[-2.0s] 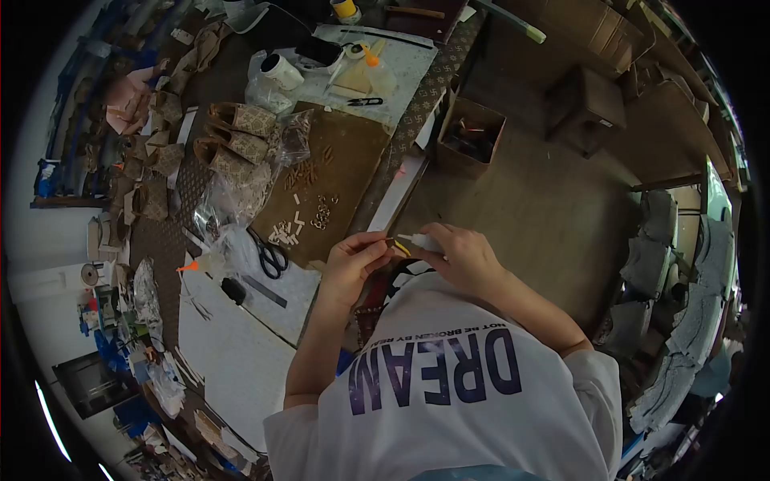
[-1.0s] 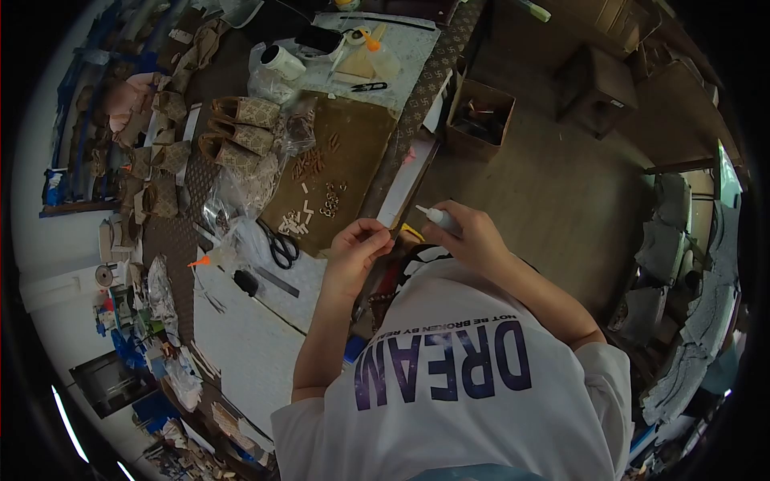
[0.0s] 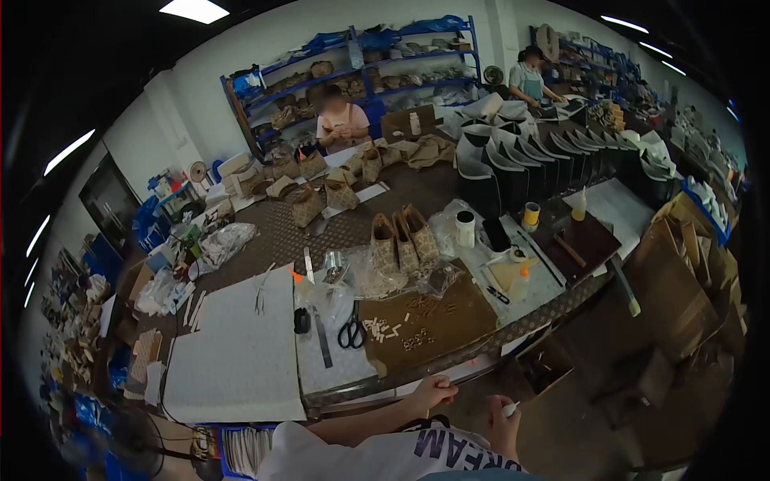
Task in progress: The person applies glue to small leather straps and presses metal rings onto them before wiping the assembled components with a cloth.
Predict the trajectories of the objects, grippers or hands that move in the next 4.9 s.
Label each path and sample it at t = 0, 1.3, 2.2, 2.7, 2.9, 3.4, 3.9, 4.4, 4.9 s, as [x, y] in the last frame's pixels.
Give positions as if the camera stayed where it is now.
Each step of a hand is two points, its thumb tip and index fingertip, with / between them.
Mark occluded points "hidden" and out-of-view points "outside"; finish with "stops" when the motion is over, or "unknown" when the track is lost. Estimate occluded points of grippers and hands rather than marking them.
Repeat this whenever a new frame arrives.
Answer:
small white glue bottle: [510, 410] [520, 438] [497, 423] [484, 390] [497, 385] [503, 398] [510, 399] [489, 373] [481, 365]
small brown leather strap: hidden hidden [479, 411] [465, 377] [424, 356] [419, 338] hidden hidden hidden
small brown leather strap: hidden hidden hidden hidden hidden hidden [415, 306] [456, 353] [458, 364]
left hand: [457, 388]/[439, 390] [472, 403]/[463, 405] [472, 412]/[476, 408] [458, 377]/[463, 376] [423, 351]/[424, 352] [419, 335]/[418, 332] [411, 308]/[409, 306] [452, 349]/[458, 347] [388, 320]/[387, 317]
right hand: [495, 396]/[489, 401] [506, 426]/[502, 428] [478, 418]/[478, 416] [468, 383]/[466, 383] [480, 376]/[479, 375] [489, 388]/[489, 389] [498, 386]/[493, 389] [474, 360]/[474, 360] [463, 357]/[463, 357]

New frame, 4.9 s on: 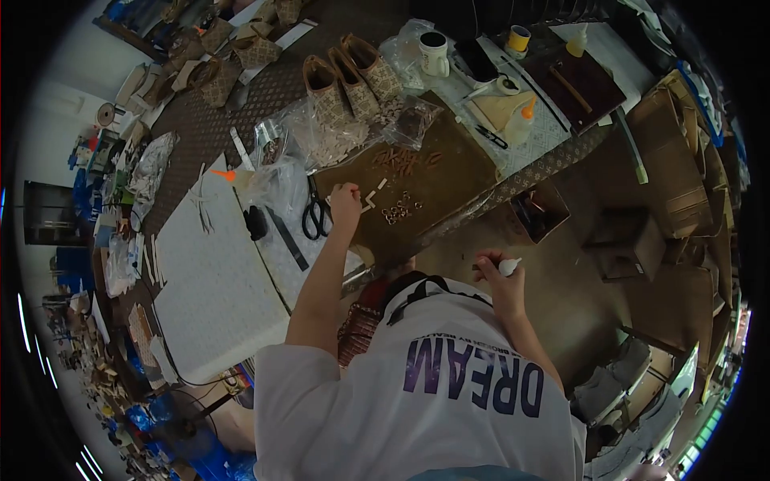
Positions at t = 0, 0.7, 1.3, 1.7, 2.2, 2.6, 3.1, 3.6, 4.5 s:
small white glue bottle: [508, 267] [527, 274] [555, 308] [547, 317] [536, 317] [523, 302] [531, 300] [534, 305] [538, 300]
small brown leather strap: [476, 267] [496, 263] [524, 286] [525, 296] [512, 299] [500, 292] [492, 277] [499, 272] [512, 276]
small white strip: hidden [470, 234] [512, 285] [522, 297] hidden hidden hidden hidden hidden
left hand: [358, 192]/[355, 188] [460, 230]/[465, 221] [505, 284]/[512, 275] [514, 294]/[521, 286] [504, 302]/[507, 295] [494, 295]/[499, 284] [486, 279]/[490, 270] [492, 274]/[496, 265] [506, 275]/[509, 266]
right hand: [482, 257]/[480, 255] [503, 263]/[503, 257] [538, 295]/[537, 288] [531, 305]/[536, 295] [514, 307]/[518, 299] [498, 295]/[501, 289] [504, 293]/[512, 284] [529, 312]/[536, 295] [532, 309]/[543, 294]

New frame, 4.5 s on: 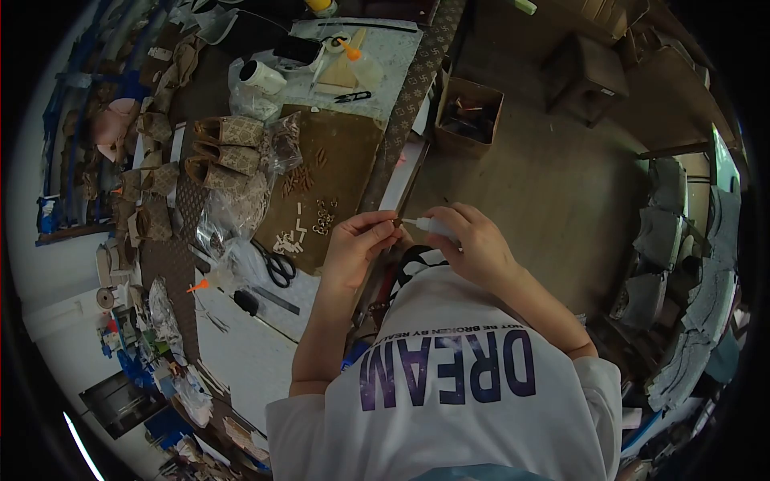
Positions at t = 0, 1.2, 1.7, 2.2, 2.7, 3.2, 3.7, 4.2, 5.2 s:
small white glue bottle: [434, 227] [475, 202] [477, 199] [472, 203] [454, 228] [424, 241] [402, 234] [385, 205] [359, 201]
small brown leather strap: [398, 221] [405, 224] [405, 229] [398, 235] [386, 248] [390, 253] [364, 244] hidden hidden
left hand: [387, 226]/[390, 214] [394, 225]/[396, 214] [396, 230]/[398, 220] [393, 239]/[385, 236] [389, 252]/[375, 263] [380, 262]/[381, 254] [358, 249]/[361, 242] [327, 228]/[305, 229] [278, 237]/[273, 235]
right hand: [434, 240]/[434, 218] [465, 208]/[466, 192] [473, 204]/[468, 188] [467, 210]/[463, 193] [427, 237]/[431, 225] [399, 256]/[400, 248] [382, 243]/[387, 243] [363, 206]/[369, 214] [337, 192]/[337, 192]

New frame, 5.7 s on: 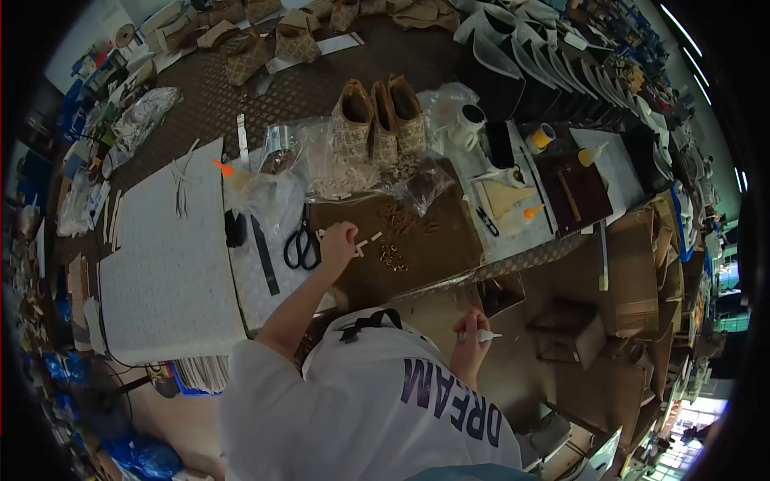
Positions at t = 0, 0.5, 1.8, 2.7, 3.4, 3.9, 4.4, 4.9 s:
small white glue bottle: [484, 335] [489, 348] [485, 350] [491, 385] [499, 424] [496, 428] [505, 424] [499, 426]
small brown leather strap: hidden [379, 207] [463, 326] [469, 369] [482, 414] [485, 417] [488, 414] [481, 406]
left hand: [354, 233]/[354, 230] [375, 209]/[374, 205] [347, 240]/[342, 236] [465, 365]/[469, 360] [477, 417]/[482, 410] [482, 423]/[486, 417] [484, 418]/[487, 408] [479, 406]/[479, 396]
right hand: [473, 315]/[470, 312] [480, 328]/[478, 323] [468, 332]/[470, 327] [475, 374]/[473, 369] [482, 416]/[485, 411] [483, 420]/[485, 417] [490, 421]/[496, 412] [492, 431]/[503, 421]

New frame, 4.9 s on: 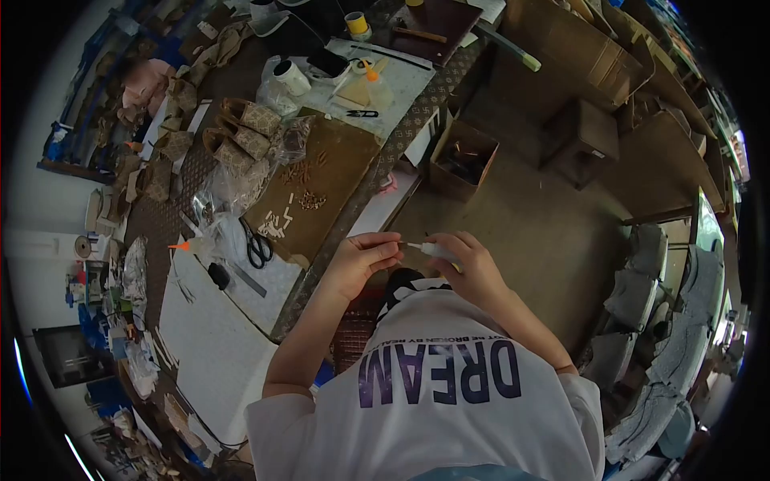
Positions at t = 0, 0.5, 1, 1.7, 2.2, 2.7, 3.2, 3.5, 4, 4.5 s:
small white glue bottle: [437, 251] [424, 247] [420, 250] [425, 246] [422, 247] [433, 236] [439, 233] [437, 236] [439, 232] [456, 241]
small brown leather strap: [402, 245] [396, 244] [397, 248] [393, 243] [397, 246] [388, 242] [388, 246] [386, 248] [384, 253] [418, 240]
left hand: [390, 245]/[394, 237] [386, 244]/[390, 236] [388, 249]/[391, 241] [381, 243]/[385, 235] [388, 246]/[391, 237] [378, 242]/[381, 234] [379, 248]/[381, 240] [377, 249]/[379, 242] [373, 253]/[372, 246] [418, 242]/[399, 244]
right hand: [433, 264]/[435, 242] [428, 257]/[426, 239] [425, 259]/[423, 242] [425, 256]/[424, 237] [425, 258]/[422, 237] [427, 244]/[432, 228] [432, 238]/[434, 222] [429, 240]/[431, 225] [430, 236]/[431, 223] [441, 246]/[448, 230]

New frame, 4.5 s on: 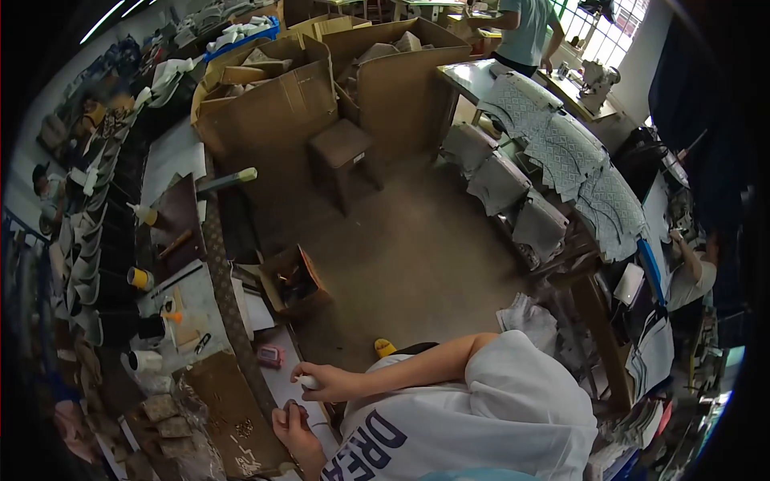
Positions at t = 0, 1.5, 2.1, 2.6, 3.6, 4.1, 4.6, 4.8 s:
small white glue bottle: [308, 381] [270, 403] [246, 404] [246, 404] [242, 425] [235, 425] [215, 427] [216, 432]
small brown leather strap: [292, 405] [257, 417] [247, 439] hidden hidden hidden hidden hidden
small brown leather strap: hidden hidden hidden [216, 409] [246, 442] [236, 442] [219, 442] [222, 455]
left hand: [294, 406]/[287, 419] [256, 426]/[254, 421] [244, 443]/[244, 440] [217, 411]/[216, 412] [235, 449]/[236, 449] [240, 459]/[239, 461] [212, 459]/[209, 455] [217, 466]/[214, 460]
right hand: [304, 395]/[296, 382] [263, 417]/[265, 416] [239, 413]/[241, 412] [236, 410]/[242, 409] [242, 438]/[241, 436] [234, 437]/[234, 436] [216, 440]/[216, 438] [220, 447]/[220, 445]

